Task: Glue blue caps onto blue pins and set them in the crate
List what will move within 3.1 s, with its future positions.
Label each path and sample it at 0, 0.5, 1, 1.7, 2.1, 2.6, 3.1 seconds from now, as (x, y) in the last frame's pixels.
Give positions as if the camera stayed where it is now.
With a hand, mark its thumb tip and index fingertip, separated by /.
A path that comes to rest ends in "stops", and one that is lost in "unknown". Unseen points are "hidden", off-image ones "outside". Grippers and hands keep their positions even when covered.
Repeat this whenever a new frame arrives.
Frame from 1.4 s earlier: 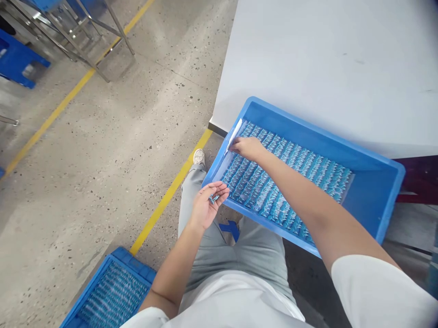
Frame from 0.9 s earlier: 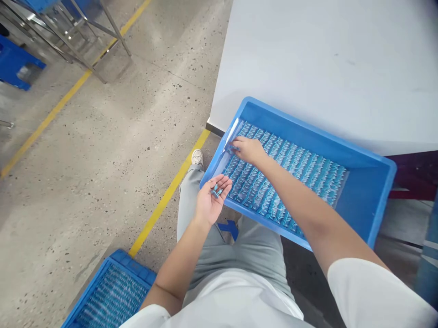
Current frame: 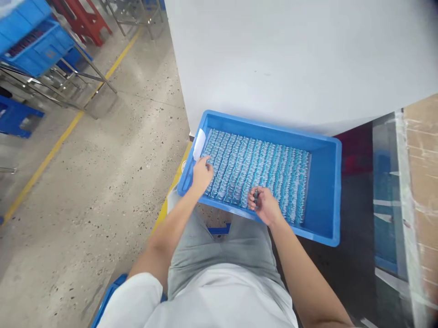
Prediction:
handful of blue capped pins: (256, 196) (267, 209) (266, 203) (270, 206) (262, 200) (229, 183) (238, 186)
left hand: (209, 165)/(213, 156) (211, 157)/(207, 153) (207, 155)/(204, 149) (206, 154)/(204, 148) (206, 157)/(208, 151) (226, 184)/(225, 173) (220, 177)/(218, 173)
right hand: (255, 186)/(253, 192) (266, 197)/(261, 194) (264, 202)/(263, 201) (268, 199)/(265, 197) (261, 196)/(258, 193) (232, 184)/(231, 180) (232, 185)/(231, 178)

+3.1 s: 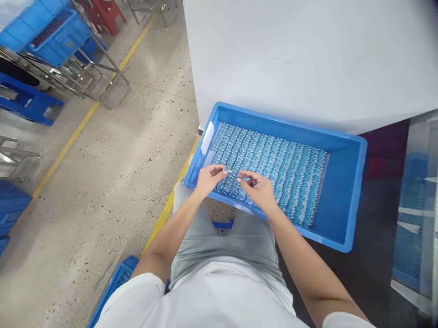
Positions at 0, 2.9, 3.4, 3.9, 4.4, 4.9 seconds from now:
right hand: (239, 180)/(239, 173) (265, 197)/(267, 191) (265, 197)/(266, 192) (264, 196)/(266, 191) (249, 184)/(249, 181) (209, 155)/(212, 153)

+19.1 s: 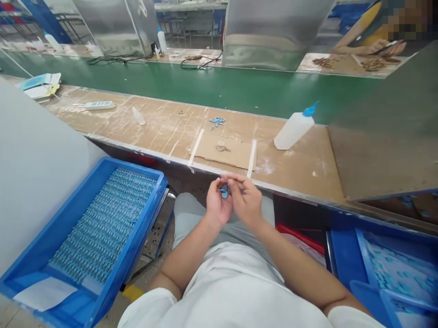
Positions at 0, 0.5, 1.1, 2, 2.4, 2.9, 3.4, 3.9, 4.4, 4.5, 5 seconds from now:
round blue cap: (224, 192) (223, 177) (211, 180) (202, 164) (195, 156) (183, 149) (186, 159) (197, 159) (207, 152) (207, 152) (211, 152)
small blue pin: hidden hidden hidden hidden hidden hidden hidden (232, 130) (235, 137) (235, 137) (233, 142)
left hand: (221, 180)/(227, 178) (222, 178)/(223, 178) (202, 180)/(207, 179) (201, 165)/(202, 162) (194, 156)/(194, 155) (183, 150)/(181, 148) (187, 159)/(186, 157) (197, 159)/(196, 156) (206, 153)/(205, 150) (206, 152)/(206, 150) (211, 152)/(210, 150)
right hand: (231, 181)/(228, 178) (225, 170)/(222, 168) (212, 183)/(209, 183) (200, 162)/(199, 154) (210, 126)/(217, 127) (210, 132)/(214, 130) (212, 133)/(212, 130) (230, 133)/(232, 131) (237, 138)/(235, 137) (237, 138)/(236, 137) (235, 143)/(234, 141)

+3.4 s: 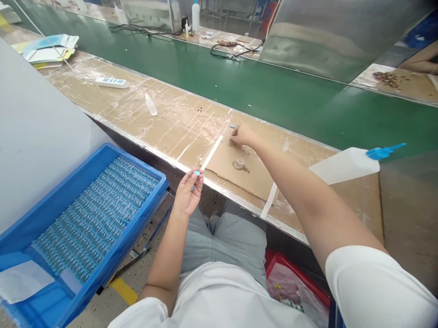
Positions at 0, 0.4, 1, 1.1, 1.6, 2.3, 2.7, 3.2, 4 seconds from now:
round blue cap: (196, 173) (209, 175) (223, 170) (223, 170) (228, 170) (227, 170) (228, 169) (227, 169) (235, 172)
small blue pin: hidden (258, 146) (259, 153) (259, 154) (256, 160) (248, 157) (246, 158) (245, 159) (260, 159)
left hand: (197, 175)/(196, 170) (209, 177)/(209, 172) (221, 171)/(221, 167) (222, 170)/(222, 166) (227, 171)/(227, 167) (227, 172)/(226, 167) (227, 171)/(226, 167) (226, 171)/(225, 166) (233, 174)/(233, 169)
right hand: (231, 141)/(233, 138) (256, 149)/(258, 146) (261, 155)/(260, 153) (261, 155)/(260, 153) (258, 162)/(257, 159) (252, 157)/(250, 155) (248, 160)/(246, 157) (248, 161)/(244, 158) (266, 158)/(261, 151)

